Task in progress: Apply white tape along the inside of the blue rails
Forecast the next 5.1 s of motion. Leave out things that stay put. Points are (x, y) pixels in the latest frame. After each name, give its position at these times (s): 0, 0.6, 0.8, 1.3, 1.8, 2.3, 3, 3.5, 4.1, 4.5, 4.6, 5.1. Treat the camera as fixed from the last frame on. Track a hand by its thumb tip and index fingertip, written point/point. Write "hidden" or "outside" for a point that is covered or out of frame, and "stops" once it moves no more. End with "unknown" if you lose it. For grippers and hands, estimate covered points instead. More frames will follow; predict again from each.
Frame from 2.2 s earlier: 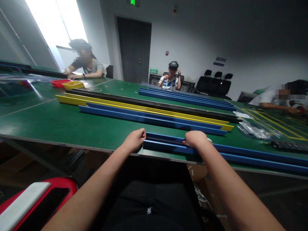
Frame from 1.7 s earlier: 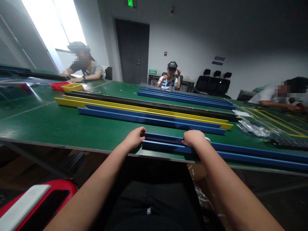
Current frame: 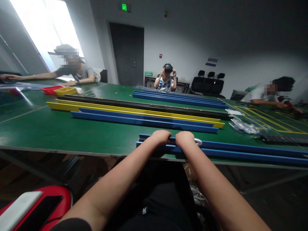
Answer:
long blue channel rail: (230, 151) (220, 150) (209, 149) (206, 150) (205, 150) (207, 150) (206, 150) (205, 150) (192, 149) (176, 147) stops
white tape roll: (197, 142) (187, 143) (184, 143) (207, 142) (206, 143) (205, 144) (205, 144) (205, 145) (195, 143) (181, 144) (184, 144) (194, 142)
left hand: (170, 142)/(169, 140) (157, 141)/(154, 140) (145, 140)/(144, 139) (143, 140)/(143, 138) (143, 140)/(143, 138) (146, 140)/(146, 138) (167, 143)/(167, 140) (179, 144)/(175, 142) (163, 143)/(161, 142) (146, 142)/(144, 140) stops
right hand: (178, 142)/(178, 140) (168, 140)/(170, 139) (172, 139)/(173, 136) (178, 144)/(187, 143) (180, 144)/(185, 142) (181, 144)/(184, 142) (180, 144)/(184, 141) (182, 143)/(185, 141) (169, 143)/(174, 142) (169, 140)/(170, 139) (172, 141)/(175, 140) (178, 145)/(186, 143)

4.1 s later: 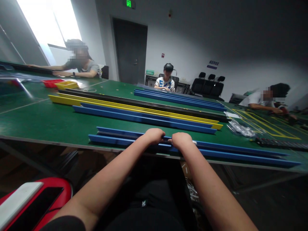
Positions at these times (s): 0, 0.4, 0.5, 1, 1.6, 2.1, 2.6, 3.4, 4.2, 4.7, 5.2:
long blue channel rail: (191, 148) (176, 145) (176, 145) (176, 145) (177, 146) (177, 147) (177, 146) (174, 146) (156, 144) (153, 143) (153, 144)
white tape roll: (194, 142) (181, 142) (184, 142) (193, 141) (203, 140) (202, 140) (203, 140) (203, 144) hidden hidden hidden
left hand: (163, 141)/(161, 140) (146, 139)/(145, 137) (146, 139)/(145, 137) (146, 139)/(145, 137) (146, 139)/(146, 136) (150, 139)/(150, 137) (165, 142)/(164, 139) (177, 143)/(173, 141) (155, 140)/(152, 138) (148, 139)/(148, 137) (148, 139)/(148, 137)
right hand: (170, 141)/(174, 141) (169, 138)/(170, 137) (172, 139)/(175, 138) (177, 144)/(185, 142) (179, 144)/(183, 142) (178, 144)/(183, 142) (178, 144)/(183, 141) (180, 142)/(184, 141) (167, 139)/(170, 139) (179, 143)/(187, 141) unknown

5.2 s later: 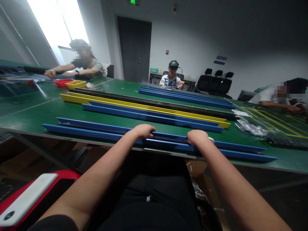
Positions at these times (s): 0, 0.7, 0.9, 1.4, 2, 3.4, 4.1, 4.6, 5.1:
long blue channel rail: (158, 141) (158, 140) (157, 140) (153, 140) (148, 140) (136, 136) (132, 135) (130, 136) (128, 135)
left hand: (153, 136)/(153, 134) (161, 138)/(160, 135) (168, 139)/(166, 136) (184, 142)/(180, 139) (183, 141)/(179, 139) (156, 137)/(156, 134) (158, 136)/(156, 134) (170, 139)/(169, 136) (186, 141)/(183, 139)

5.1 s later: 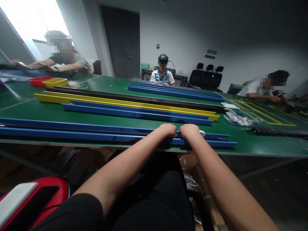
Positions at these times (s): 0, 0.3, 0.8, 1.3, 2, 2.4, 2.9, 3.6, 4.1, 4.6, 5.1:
long blue channel rail: (116, 134) (115, 135) (112, 136) (90, 133) (86, 133) (89, 133) (92, 133) (92, 134) (87, 133) (68, 132) (67, 133)
white tape roll: (202, 133) (202, 135) (201, 136) (182, 136) (196, 135) (203, 135) (203, 136) (204, 137) (201, 137) (184, 135) (184, 139)
left hand: (177, 137)/(174, 134) (177, 136)/(175, 134) (173, 136)/(171, 135) (148, 134)/(146, 133) (147, 134)/(147, 132) (152, 134)/(151, 132) (171, 136)/(169, 134) (178, 136)/(177, 134) (173, 136)/(172, 135) (156, 137)/(153, 135) (153, 137)/(153, 135)
right hand: (183, 135)/(182, 133) (184, 134)/(183, 133) (180, 135)/(182, 135) (170, 133)/(169, 129) unknown

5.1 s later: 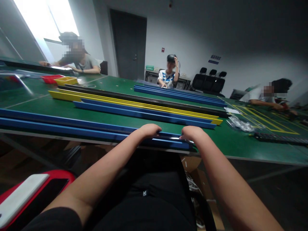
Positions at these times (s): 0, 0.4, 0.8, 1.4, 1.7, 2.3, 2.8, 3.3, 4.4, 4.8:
long blue channel rail: (82, 128) (83, 128) (85, 128) (85, 128) (84, 128) (80, 127) (71, 126) (74, 126) (84, 125) (85, 126)
white tape roll: (189, 140) (202, 136) (201, 137) (200, 138) (201, 139) (196, 140) (190, 137) (184, 134) stops
left hand: (159, 137)/(158, 135) (159, 136)/(159, 135) (161, 136)/(159, 135) (178, 139)/(176, 137) (177, 138)/(176, 137) (173, 138)/(170, 137) (159, 136)/(157, 134) (158, 136)/(157, 134) (162, 136)/(159, 134) (170, 138)/(167, 135)
right hand: (180, 139)/(184, 137) (180, 139)/(183, 138) (183, 138)/(182, 137) (180, 137)/(182, 136) (183, 136)/(182, 137) (178, 136)/(177, 137) (166, 134)/(168, 133) (172, 137)/(175, 135) (173, 136)/(176, 133) (173, 137)/(174, 135)

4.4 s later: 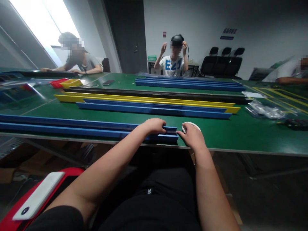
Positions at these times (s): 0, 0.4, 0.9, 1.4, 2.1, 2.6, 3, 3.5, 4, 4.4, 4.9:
left hand: (166, 132)/(163, 130) (175, 133)/(172, 131) (175, 132)/(175, 130) (175, 132)/(173, 131) (175, 132)/(173, 131) (175, 132)/(173, 131) (177, 134)/(174, 130) stops
right hand: (178, 131)/(182, 127) (179, 132)/(179, 129) (179, 132)/(177, 132) stops

